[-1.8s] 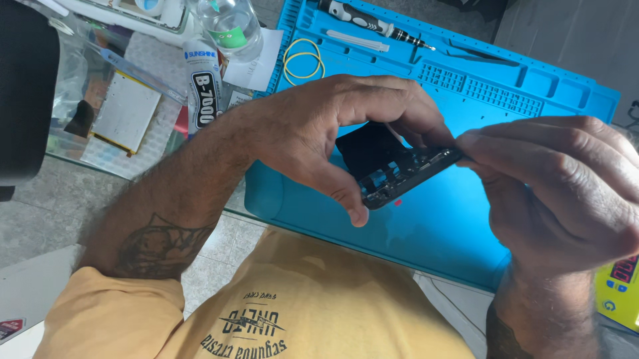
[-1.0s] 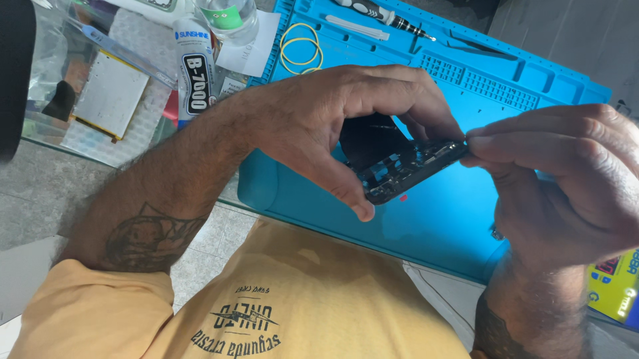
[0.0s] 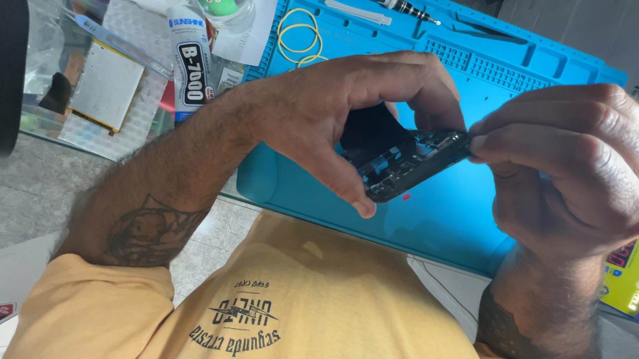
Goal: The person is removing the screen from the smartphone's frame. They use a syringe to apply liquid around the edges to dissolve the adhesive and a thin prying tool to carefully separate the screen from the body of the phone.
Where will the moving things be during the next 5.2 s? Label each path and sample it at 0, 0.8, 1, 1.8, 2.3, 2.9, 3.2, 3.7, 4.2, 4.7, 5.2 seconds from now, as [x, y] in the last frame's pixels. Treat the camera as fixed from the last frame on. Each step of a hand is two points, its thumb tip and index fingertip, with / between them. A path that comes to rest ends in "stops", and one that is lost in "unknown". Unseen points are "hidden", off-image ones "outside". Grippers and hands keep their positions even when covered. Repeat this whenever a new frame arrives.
opened black smartphone: [393, 148] [396, 153] [395, 153] [395, 154] [395, 152] [406, 147] [402, 148] [393, 148] [394, 150] stops
thin metal prying blade: hidden [469, 149] [468, 149] [470, 148] [472, 144] [494, 135] [499, 138] [491, 149] [482, 151] [473, 145] [472, 145]
left hand: [376, 215]/[452, 137] [374, 216]/[449, 135] [375, 219]/[450, 136] [374, 222]/[451, 134] [372, 221]/[449, 131] [379, 216]/[449, 130] [371, 217]/[446, 128] [367, 217]/[446, 129] [366, 220]/[448, 132] stops
right hand: [493, 130]/[479, 143] [492, 135]/[478, 151] [496, 134]/[478, 150] [509, 145]/[470, 155] [499, 123]/[483, 138] [520, 117]/[502, 127] [532, 123]/[506, 133] [506, 166]/[500, 154] [495, 164]/[487, 159] [499, 144]/[482, 137] [507, 139]/[480, 135]

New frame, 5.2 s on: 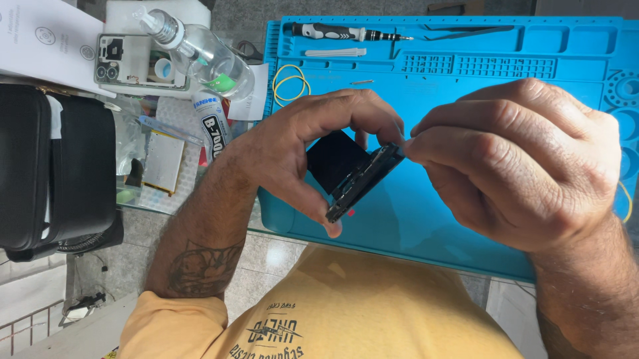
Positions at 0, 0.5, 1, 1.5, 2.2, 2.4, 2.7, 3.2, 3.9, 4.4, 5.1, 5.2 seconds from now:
thin metal prying blade: [403, 150] [407, 151] [402, 148] hidden hidden hidden hidden [411, 147] [451, 115] [436, 144] [412, 147] [414, 149]
right hand: [427, 139]/[415, 138] [429, 139]/[420, 143] [424, 142]/[415, 139] [432, 133]/[414, 135] [468, 145]/[413, 144] [457, 140]/[413, 142] [426, 119]/[415, 138] [435, 114]/[427, 136] [469, 114]/[420, 96] [422, 159]/[454, 140] [408, 129]/[436, 138] [408, 133]/[441, 148]

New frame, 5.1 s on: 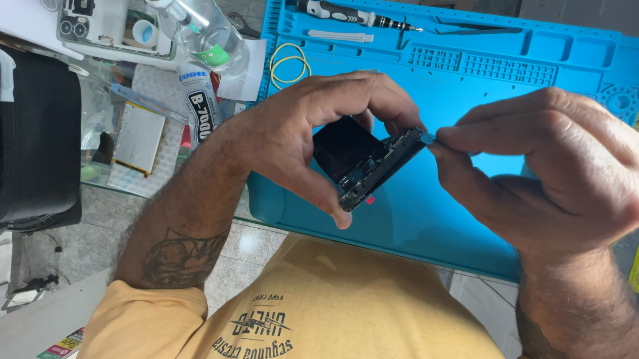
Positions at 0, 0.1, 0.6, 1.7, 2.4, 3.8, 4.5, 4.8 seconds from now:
opened black smartphone: [361, 160] [362, 160] [363, 160] [365, 161] [373, 154] [372, 162] stops
thin metal prying blade: [431, 141] [433, 143] [435, 143] [431, 134] [451, 112] [433, 127] [436, 131] [435, 137]
left hand: [345, 227]/[413, 127] [346, 229]/[413, 129] [347, 230]/[415, 131] [353, 232]/[417, 127] [372, 222]/[418, 114] [369, 233]/[417, 121] stops
right hand: [428, 121]/[459, 132] [428, 126]/[463, 144] [437, 128]/[465, 155] [444, 118]/[448, 127] [448, 106]/[469, 109] [445, 106]/[446, 125] [440, 114]/[446, 126] [439, 124]/[463, 143]

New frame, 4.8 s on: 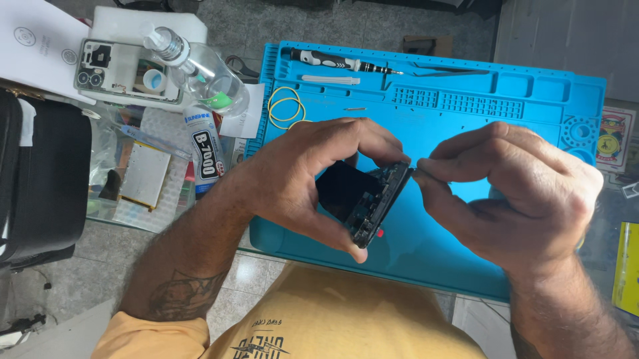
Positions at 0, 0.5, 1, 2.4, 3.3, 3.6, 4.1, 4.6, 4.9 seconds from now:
opened black smartphone: [360, 197] [360, 200] [358, 199] [371, 191] [355, 206] [357, 216] [356, 212] [358, 209] [373, 193]
thin metal prying blade: [415, 170] [414, 175] [416, 172] [434, 152] [435, 226] [429, 237] [424, 193] [427, 192] [479, 162]
left hand: [362, 261]/[399, 157] [359, 265]/[398, 164] [355, 264]/[399, 161] [371, 246]/[409, 157] [347, 267]/[398, 185] [345, 274]/[399, 194] [343, 271]/[395, 188] [346, 269]/[397, 185] [397, 227]/[398, 151]
right hand: [418, 158]/[439, 175] [425, 156]/[432, 177] [435, 160]/[427, 172] [431, 153]/[435, 168] [436, 237]/[431, 227] [432, 230]/[429, 233] [432, 212]/[421, 205] [432, 208]/[421, 207] [473, 164]/[487, 169]

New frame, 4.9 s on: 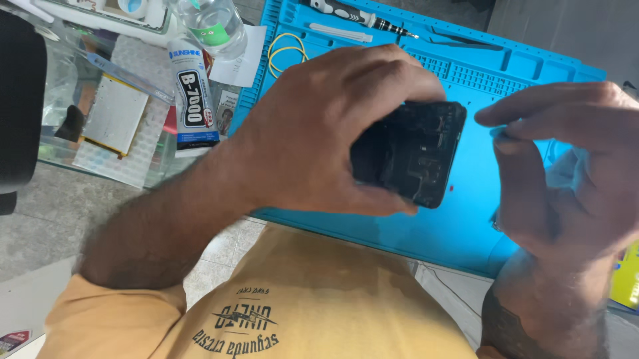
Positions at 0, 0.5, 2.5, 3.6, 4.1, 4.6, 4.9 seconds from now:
opened black smartphone: [394, 152] [350, 129] [335, 151] stops
thin metal prying blade: [499, 133] [448, 165] [446, 158] stops
black curved tweezers: [468, 42] hidden hidden [420, 152] [423, 149] [419, 150] [425, 152]
left hand: [414, 192]/[434, 103] [383, 93]/[394, 94] [363, 140]/[372, 127] [371, 128]/[376, 134] [372, 126]/[376, 132] [373, 127]/[376, 136] [368, 127]/[374, 135]
right hand: [505, 129]/[519, 135] [443, 158]/[451, 162] [461, 57]/[477, 56] [426, 146]/[422, 146] [431, 144]/[424, 144] [425, 143]/[421, 143] [426, 147]/[426, 145]

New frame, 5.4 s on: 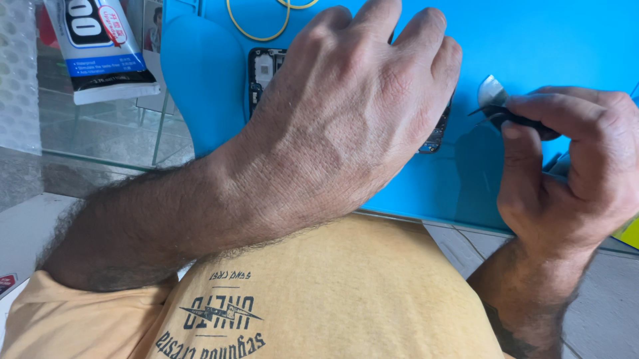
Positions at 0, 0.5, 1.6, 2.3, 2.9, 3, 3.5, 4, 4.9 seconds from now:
opened black smartphone: [348, 100] [356, 104] [360, 102] [365, 96] [369, 93] [370, 94] [371, 95] [366, 93] [361, 86]
black curved tweezers: [519, 121] [485, 157] [501, 133] [531, 161] [526, 176] [522, 180] [522, 178] [519, 174] [516, 164]
left hand: [415, 67]/[413, 75] [421, 76]/[424, 76] [417, 73]/[427, 76] [396, 143]/[424, 80] [397, 134]/[428, 82] [395, 135]/[427, 83] [396, 135]/[427, 85] [398, 138]/[424, 82] [410, 138]/[429, 65]
right hand: [518, 111]/[520, 106] [479, 138]/[458, 121] [564, 118]/[493, 122] [508, 132]/[524, 134] [500, 140]/[503, 132] [495, 137]/[497, 133] [502, 142]/[489, 126] [516, 142]/[479, 123] [502, 128]/[475, 114]

